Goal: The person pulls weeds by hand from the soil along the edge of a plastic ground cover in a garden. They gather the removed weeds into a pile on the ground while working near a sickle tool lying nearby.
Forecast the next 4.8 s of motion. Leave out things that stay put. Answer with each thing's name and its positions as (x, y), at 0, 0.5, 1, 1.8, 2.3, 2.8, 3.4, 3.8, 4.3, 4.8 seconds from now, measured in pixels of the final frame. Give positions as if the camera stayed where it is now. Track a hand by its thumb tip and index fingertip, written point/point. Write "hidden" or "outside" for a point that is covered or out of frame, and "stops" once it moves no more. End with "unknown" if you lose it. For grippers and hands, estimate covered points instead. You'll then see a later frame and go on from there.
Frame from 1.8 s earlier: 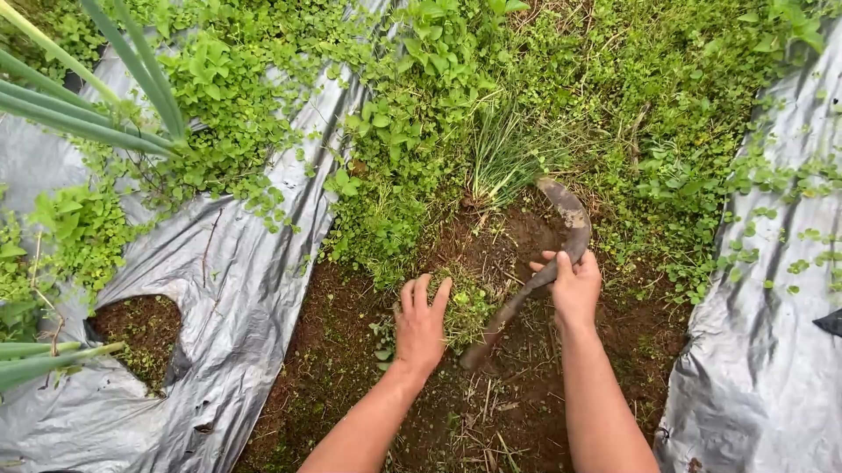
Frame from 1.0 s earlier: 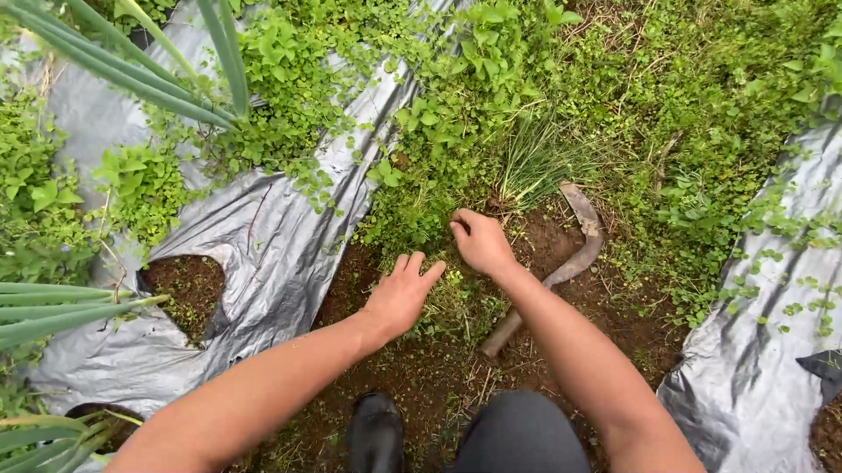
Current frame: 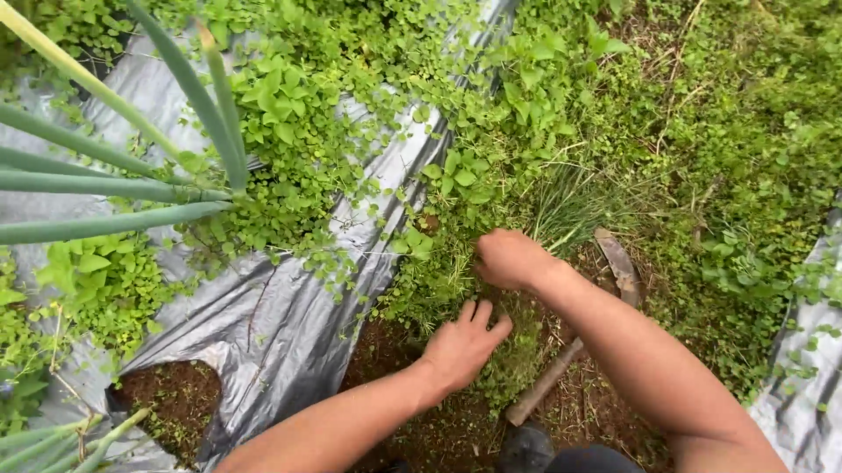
left hand: (473, 345)/(507, 313) (427, 370)/(459, 343) (440, 383)/(440, 363) (380, 303)/(388, 294) (385, 305)/(394, 298) (386, 304)/(388, 303) (386, 301)/(390, 298) (385, 333)/(397, 291) (385, 339)/(399, 290) (385, 341)/(395, 294)
right hand: (481, 268)/(488, 275) (480, 278)/(493, 302) (400, 314)/(396, 292) (400, 298)/(401, 297) (423, 356)/(415, 360) (387, 330)/(397, 305) (411, 366)/(401, 363) (405, 306)/(398, 292) (421, 383)/(409, 384) (404, 310)/(402, 300)

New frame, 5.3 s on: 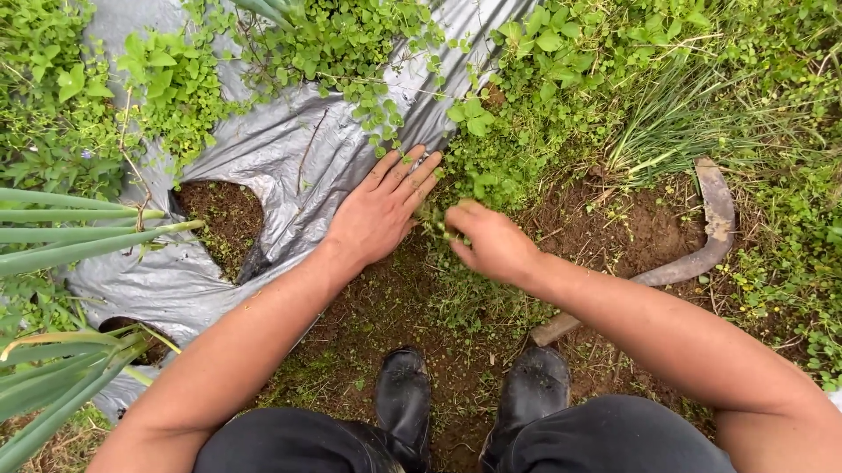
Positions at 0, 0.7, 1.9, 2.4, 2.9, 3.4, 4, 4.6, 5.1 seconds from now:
right hand: (459, 239)/(445, 228) (462, 256)/(448, 256) (453, 224)/(460, 204) (439, 253)/(440, 255) (431, 215)/(440, 207) (450, 236)/(462, 240) (449, 248)/(458, 253) (451, 204)/(470, 218) (466, 206)/(452, 198)

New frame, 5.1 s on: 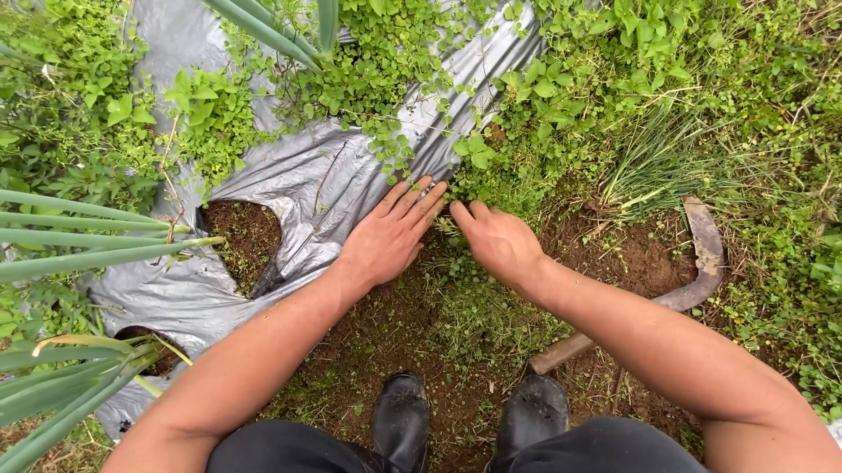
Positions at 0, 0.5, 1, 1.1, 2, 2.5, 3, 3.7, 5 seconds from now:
broad-leaved weed sprig: (474, 150) (474, 150) (474, 150) (474, 150) (474, 150) (456, 160) (466, 150) (453, 185) (458, 183)
left hand: (420, 244)/(445, 197) (422, 238)/(443, 201) (433, 224)/(439, 183) (431, 219)/(441, 177) (434, 220)/(449, 174) (433, 221)/(446, 178) (433, 221)/(452, 175) stops
right hand: (470, 231)/(457, 224) (464, 204)/(456, 201) (465, 203)/(442, 192) (470, 196)/(446, 183) (475, 196)/(479, 176) (476, 197)/(464, 194) (461, 188)/(477, 158) (476, 183)/(464, 187) (467, 198)/(466, 186)

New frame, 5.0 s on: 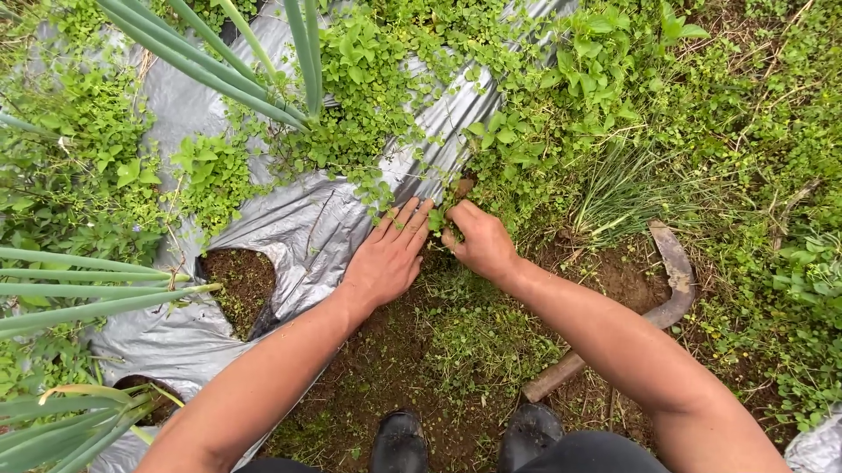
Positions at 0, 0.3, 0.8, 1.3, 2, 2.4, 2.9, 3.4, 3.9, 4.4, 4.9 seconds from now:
broad-leaved weed sprig: (438, 221) (436, 246) hidden hidden hidden hidden hidden hidden hidden hidden hidden
right hand: (447, 234)/(446, 223) (451, 246)/(438, 237) (459, 217)/(451, 209) (463, 243)/(458, 228) (458, 221)/(452, 221) (453, 262)/(458, 264) (452, 240)/(455, 235) (450, 251)/(453, 247) (458, 234)/(470, 235) (427, 317)/(432, 318) (464, 236)/(456, 220)

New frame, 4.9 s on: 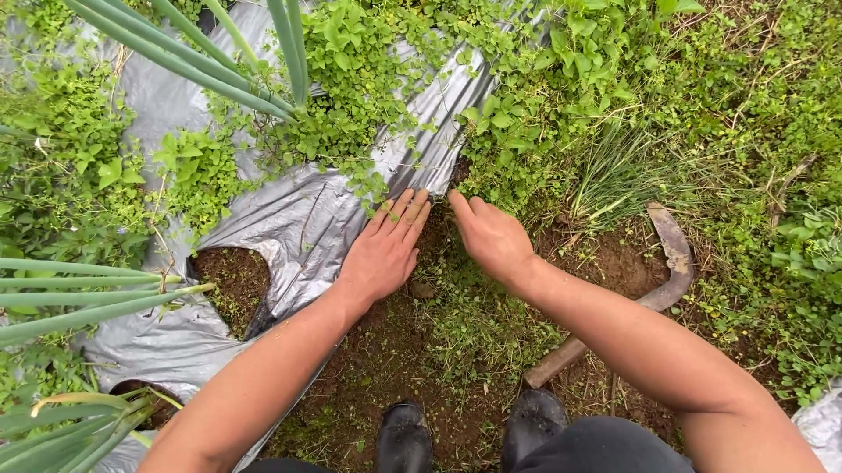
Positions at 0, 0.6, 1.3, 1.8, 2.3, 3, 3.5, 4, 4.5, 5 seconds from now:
left hand: (416, 250)/(430, 204) (416, 250)/(432, 204) (415, 250)/(431, 204) (426, 237)/(445, 195) stops
right hand: (461, 225)/(453, 210) (465, 218)/(452, 217) (456, 207)/(456, 191) (454, 255)/(437, 254) (451, 234)/(461, 212) (454, 242)/(460, 236) (451, 242)/(449, 242) (447, 249)/(457, 241) (451, 274)/(445, 271) (423, 266)/(451, 253)

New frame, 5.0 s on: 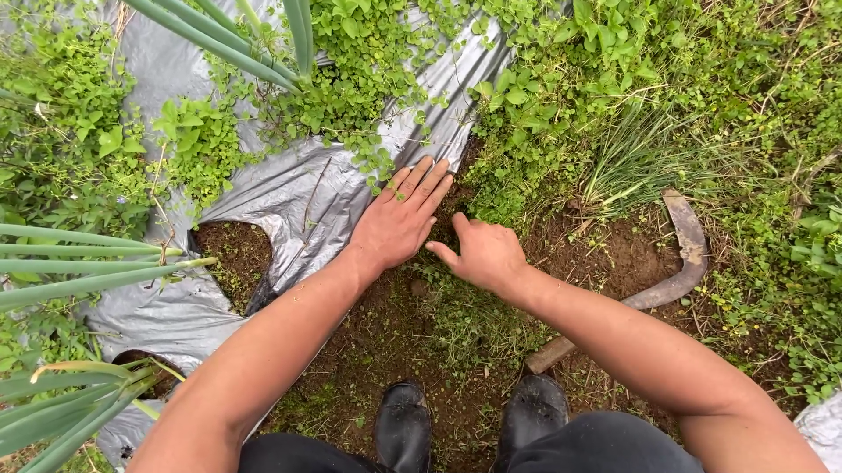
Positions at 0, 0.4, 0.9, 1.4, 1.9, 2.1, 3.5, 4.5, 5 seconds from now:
right hand: (429, 247)/(457, 235) (450, 253)/(456, 250) (436, 269)/(450, 245) (428, 279)/(439, 284) (432, 311)/(447, 310) (419, 281)/(436, 269) (462, 242)/(480, 238) (467, 253)/(478, 263) (459, 242)/(494, 266)

